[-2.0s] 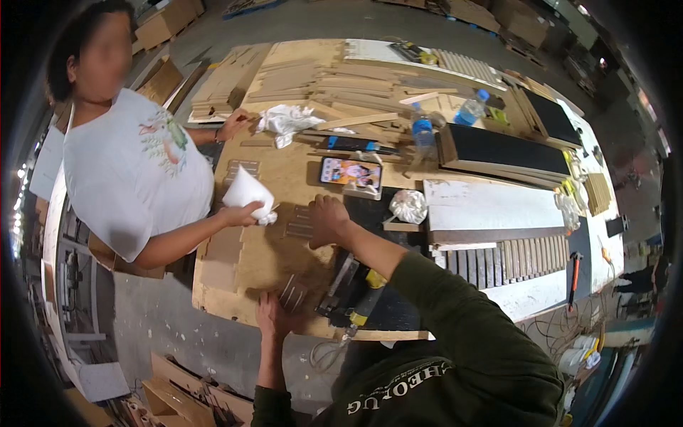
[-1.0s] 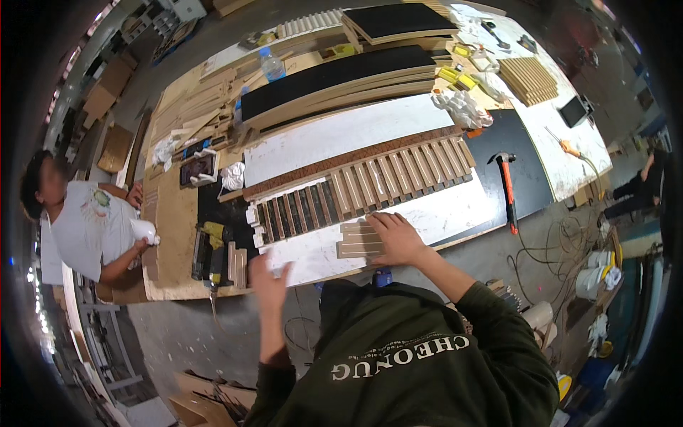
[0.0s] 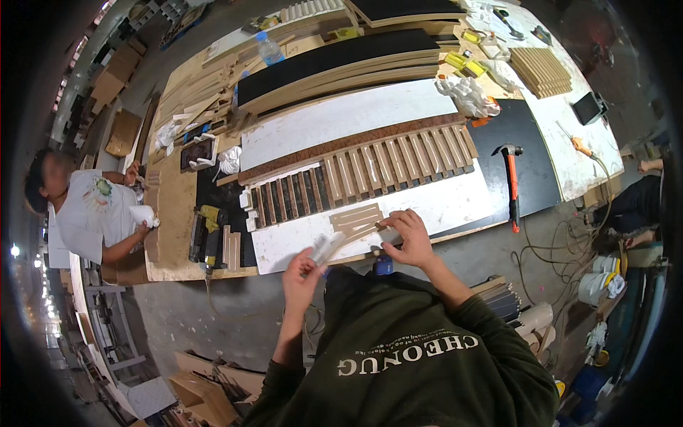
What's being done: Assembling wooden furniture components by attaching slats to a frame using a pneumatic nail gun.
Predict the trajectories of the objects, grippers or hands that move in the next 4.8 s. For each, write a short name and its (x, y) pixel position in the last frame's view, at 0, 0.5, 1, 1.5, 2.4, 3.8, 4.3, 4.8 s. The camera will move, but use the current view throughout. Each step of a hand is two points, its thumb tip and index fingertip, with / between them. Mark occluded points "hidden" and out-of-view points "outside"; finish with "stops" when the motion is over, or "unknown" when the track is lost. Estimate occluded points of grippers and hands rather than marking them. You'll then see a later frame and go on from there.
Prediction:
short wooden slat: (333, 250) (324, 204) (323, 196) (321, 182) stops
short wooden slat: (363, 232) (358, 234) (358, 234) (358, 234) (313, 212) (309, 187) stops
short wooden slat: (357, 221) (357, 221) (357, 221) (357, 221) (357, 221) (365, 224) (301, 215) (298, 198)
left hand: (323, 266)/(312, 250) (334, 226)/(320, 215) (333, 220)/(322, 210) (329, 218)/(319, 199) (322, 232)/(310, 220) (355, 241)/(349, 236) (307, 235)/(297, 229) (305, 218)/(299, 212)
right hand: (386, 244)/(385, 224) (397, 226)/(397, 208) (401, 218)/(401, 206) (401, 218)/(401, 207) unknown

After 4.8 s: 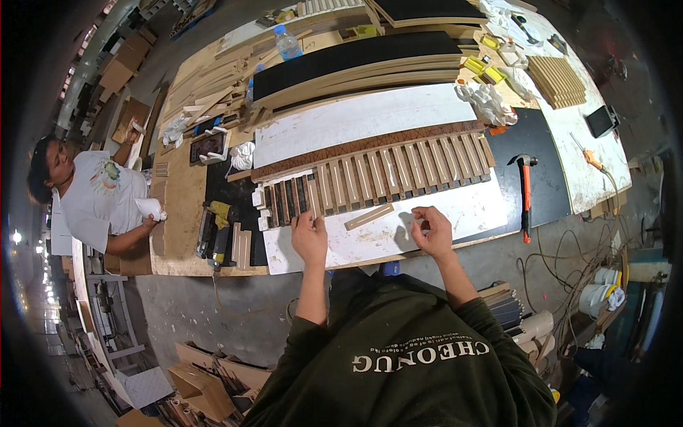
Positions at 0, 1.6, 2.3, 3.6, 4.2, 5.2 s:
short wooden slat: (369, 216) (304, 207) (305, 204) (300, 193) stops
short wooden slat: (246, 249) (246, 249) (246, 249) (246, 249) (248, 243) (290, 202)
left hand: (318, 219)/(312, 213) (311, 228)/(302, 218) (310, 223)/(302, 213) (270, 263)/(250, 259) (263, 259)/(253, 254) (300, 228)/(293, 216)
right hand: (414, 224)/(416, 213) (419, 223)/(419, 213) (419, 228)/(419, 216) (379, 225)/(376, 208) (344, 236)/(340, 226) (341, 240)/(336, 227)

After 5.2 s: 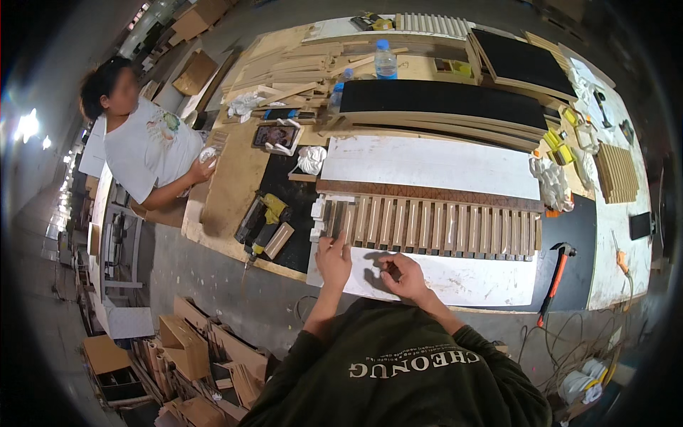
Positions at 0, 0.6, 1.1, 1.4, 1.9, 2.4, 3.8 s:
short wooden slat: (281, 242) (281, 242) (289, 238) (293, 240) (320, 235) (336, 232) (341, 219)
left hand: (347, 248)/(344, 234) (287, 268)/(270, 259) (295, 261)/(279, 253) (291, 259)/(284, 250) (322, 256)/(317, 245) (336, 256)/(332, 245) (342, 249)/(337, 224)

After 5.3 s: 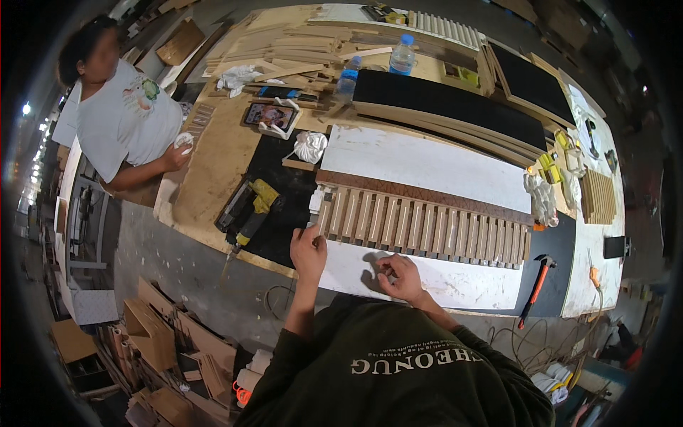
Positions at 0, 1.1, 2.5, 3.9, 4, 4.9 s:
left hand: (320, 238)/(317, 226) (320, 232)/(311, 224) (323, 239)/(311, 236) (306, 229)/(300, 221) (308, 246)/(306, 256) (401, 249)/(398, 253)
right hand: (381, 276)/(381, 263) (382, 278)/(381, 264) (377, 286)/(379, 276) (413, 296)/(416, 286) (430, 296)/(434, 288) (512, 293)/(515, 287)

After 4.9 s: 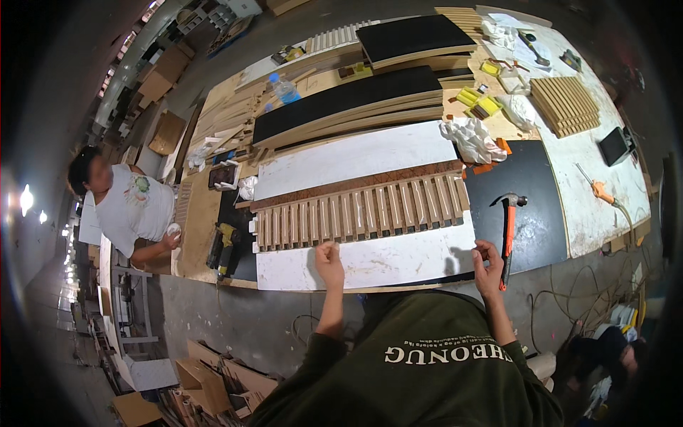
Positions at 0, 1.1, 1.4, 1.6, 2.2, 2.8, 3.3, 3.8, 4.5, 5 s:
long black board: (347, 98) (347, 98) (347, 98) (347, 98) (347, 102) (329, 170) (364, 207) (388, 237) (371, 217) (360, 219)
left hand: (334, 243)/(335, 248) (288, 255)/(286, 252) (285, 267)/(289, 266) (253, 271)/(255, 270) (272, 138)/(268, 138) (241, 226)/(244, 216) (233, 229)/(233, 221) (257, 261)/(256, 251) (272, 244)/(266, 238) (272, 255)/(262, 242)
right hand: (475, 252)/(477, 243) (466, 241)/(466, 234) (471, 232)/(472, 225) (465, 205)/(467, 198) (374, 174)/(379, 164) (439, 139)/(411, 128) (453, 133)/(458, 143) (522, 228)/(533, 204) (474, 206)/(490, 184) (462, 212)/(476, 190)

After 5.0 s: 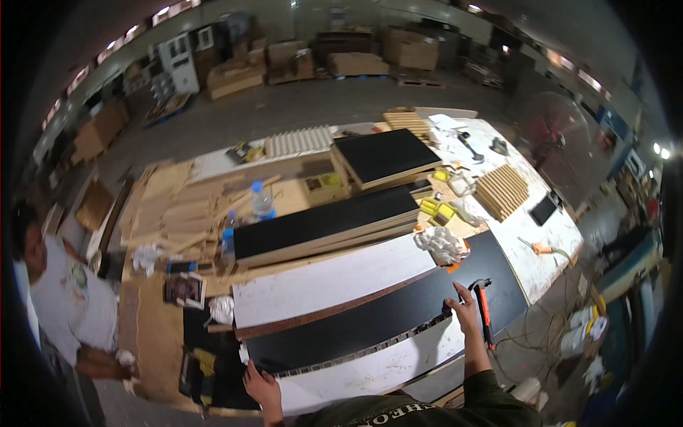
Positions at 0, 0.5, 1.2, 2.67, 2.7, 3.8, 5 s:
long black board: (352, 329) (361, 324) (362, 324) (363, 321) (363, 319) (361, 322) (338, 324)
claw hammer with orange handle: (485, 310) (485, 310) (485, 310) (468, 296) stops
left hand: (264, 375)/(249, 362) (257, 369)/(242, 351) (230, 347)/(227, 356) (322, 330)/(304, 319) (322, 330)/(304, 318) (311, 325)/(293, 313) (275, 377)/(256, 376)
right hand: (447, 304)/(454, 284) (437, 309)/(441, 292) (436, 306)/(443, 284) (455, 306)/(460, 291) (452, 304)/(458, 289) (441, 315)/(442, 289) (439, 312)/(425, 298)

